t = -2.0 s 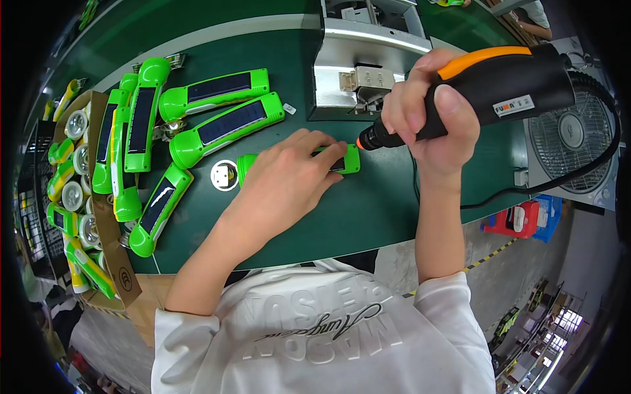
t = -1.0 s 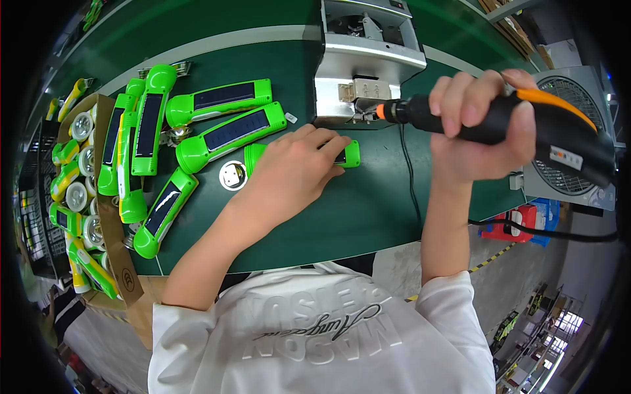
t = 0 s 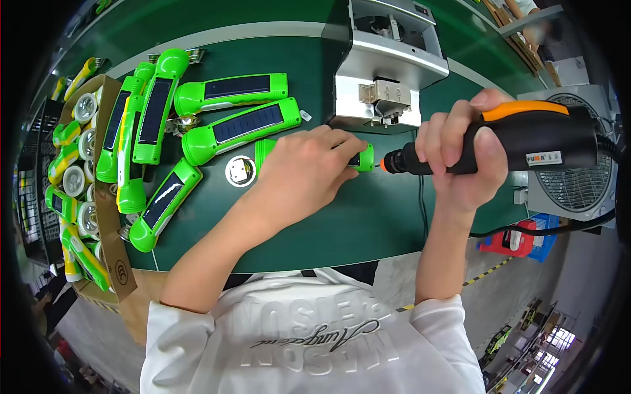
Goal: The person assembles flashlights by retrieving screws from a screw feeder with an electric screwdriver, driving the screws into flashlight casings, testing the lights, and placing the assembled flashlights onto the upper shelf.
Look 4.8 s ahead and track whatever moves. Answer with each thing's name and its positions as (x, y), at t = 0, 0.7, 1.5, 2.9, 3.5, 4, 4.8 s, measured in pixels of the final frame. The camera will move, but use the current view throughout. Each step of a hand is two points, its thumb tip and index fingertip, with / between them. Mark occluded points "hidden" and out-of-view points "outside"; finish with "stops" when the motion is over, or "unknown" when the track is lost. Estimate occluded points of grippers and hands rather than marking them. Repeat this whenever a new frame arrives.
black and orange electric screwdriver: (498, 141) (482, 164) (527, 130) (458, 135) (435, 155) (570, 146) (528, 114)
green and yellow solar flashlight: (315, 158) (317, 156) (328, 155) (311, 155) (330, 156) (366, 151) (352, 149)
left hand: (351, 175)/(361, 147) (352, 176)/(362, 147) (340, 182)/(355, 151) (312, 179)/(334, 149) (312, 175)/(327, 148) (323, 167)/(350, 140) (312, 164)/(336, 143)
right hand: (487, 136)/(474, 91) (447, 165)/(450, 130) (529, 119)/(521, 73) (413, 132)/(411, 95) (391, 154)/(402, 115) (575, 151)/(554, 101) (543, 106)/(520, 66)

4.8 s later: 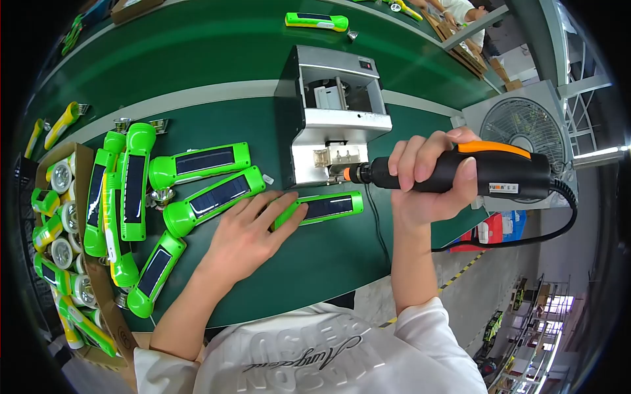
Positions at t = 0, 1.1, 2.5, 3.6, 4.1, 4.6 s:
black and orange electric screwdriver: (458, 172) (389, 162) (508, 227) (483, 207) (477, 211) (483, 204)
green and yellow solar flashlight: (314, 209) (302, 218) (321, 254) outside outside outside
green and yellow solar flashlight: (61, 125) (61, 125) (61, 125) (61, 125) (77, 111) (155, 40)
left hand: (282, 226)/(300, 207) (277, 233)/(299, 212) (276, 267)/(279, 243) (256, 24)/(262, 1) (79, 118)/(84, 91) (172, 57)/(176, 16)
right hand: (472, 164)/(453, 129) (373, 157)/(357, 119) (498, 241)/(490, 196) (479, 211)/(472, 189) (473, 213)/(466, 189) (490, 203)/(477, 174)

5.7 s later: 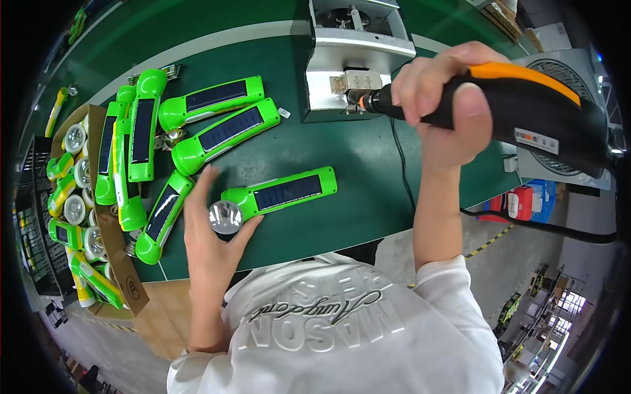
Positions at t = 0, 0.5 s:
black and orange electric screwdriver: (483, 106) (486, 87)
left hand: (255, 219)/(202, 169) (322, 199)/(329, 168)
right hand: (487, 96)/(462, 42) (401, 67)/(410, 29)

